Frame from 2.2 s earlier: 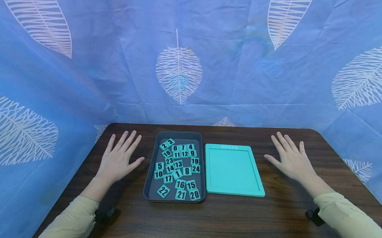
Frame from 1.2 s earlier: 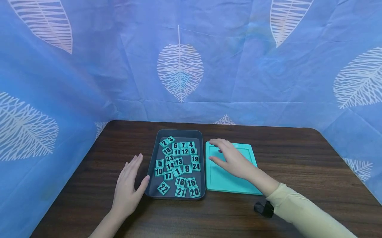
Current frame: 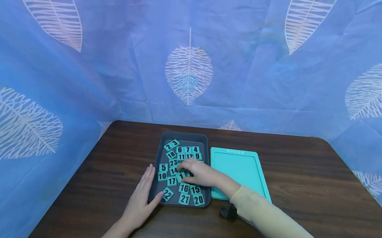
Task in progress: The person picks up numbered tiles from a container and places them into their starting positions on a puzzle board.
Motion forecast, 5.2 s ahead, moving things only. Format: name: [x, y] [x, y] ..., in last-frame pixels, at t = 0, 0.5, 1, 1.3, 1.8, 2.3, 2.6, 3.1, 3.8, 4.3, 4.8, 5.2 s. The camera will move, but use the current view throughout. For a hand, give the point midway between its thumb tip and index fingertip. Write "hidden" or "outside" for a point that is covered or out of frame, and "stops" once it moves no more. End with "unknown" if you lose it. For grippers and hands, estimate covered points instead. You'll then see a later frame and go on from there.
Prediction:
teal number 1 tile: [181, 177] [181, 177] [182, 177] [181, 178] [182, 175] [185, 167] [205, 147] [220, 155] stops
right hand: [183, 175] [183, 178] [184, 180] [184, 180] [184, 177] [188, 167] [207, 149] [223, 156] [222, 157] [221, 156] [222, 156] [211, 148]

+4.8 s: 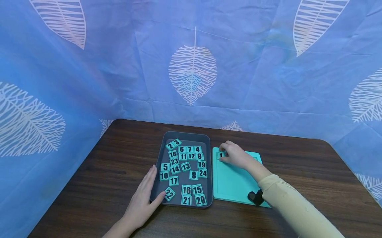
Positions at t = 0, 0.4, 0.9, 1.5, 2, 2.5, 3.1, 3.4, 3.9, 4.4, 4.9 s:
teal number 2 tile: [170, 146] [170, 146] [170, 146] [170, 146] [170, 146] [169, 147] [177, 137] [197, 136] [229, 149] [231, 156] [229, 156]
right hand: [224, 156] [214, 148] [189, 140] [173, 140] [174, 144] [172, 147] [181, 138] [200, 138] [232, 150] [235, 157] [233, 157]

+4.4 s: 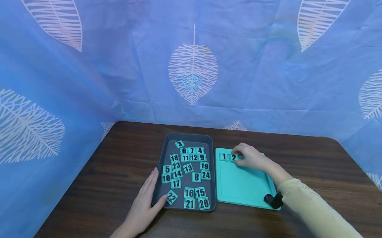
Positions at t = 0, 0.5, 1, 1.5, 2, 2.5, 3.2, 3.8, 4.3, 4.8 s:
right hand: [238, 158] [237, 158] [236, 158] [235, 158] [235, 158] [220, 144] [178, 139] [179, 144] [180, 146] [180, 141]

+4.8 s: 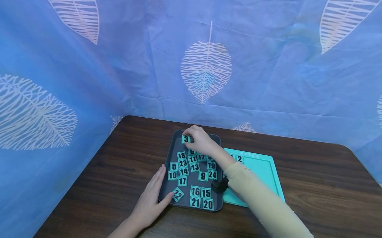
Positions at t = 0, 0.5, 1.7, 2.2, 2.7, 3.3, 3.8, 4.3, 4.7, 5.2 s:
teal number 3 tile: [186, 139] [213, 140] [250, 158] [249, 159] [249, 158] [249, 158] hidden hidden hidden hidden
right hand: [189, 140] [215, 141] [253, 159] [253, 160] [252, 159] [251, 158] [231, 148] [212, 146] [211, 147] [210, 149]

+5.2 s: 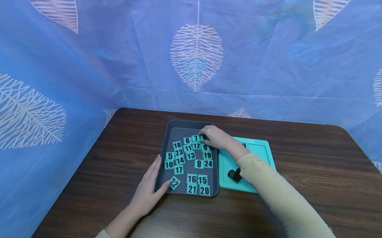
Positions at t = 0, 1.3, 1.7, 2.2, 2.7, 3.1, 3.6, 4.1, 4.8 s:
teal number 4 tile: [204, 138] [229, 136] [250, 145] [257, 148] [256, 149] [253, 148] [253, 146] [251, 146] [249, 147]
right hand: [205, 138] [229, 136] [251, 145] [260, 147] [259, 148] [257, 148] [259, 147] [257, 148] [254, 148]

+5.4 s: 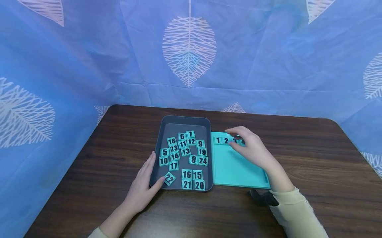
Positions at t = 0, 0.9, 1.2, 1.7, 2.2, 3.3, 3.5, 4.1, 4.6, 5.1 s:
teal number 5 tile: [165, 153] [165, 153] [165, 153] [165, 154] [165, 152] [242, 140] [252, 142] stops
right hand: [232, 138] [168, 150] [168, 151] [168, 153] [169, 152] [246, 141] [256, 142] stops

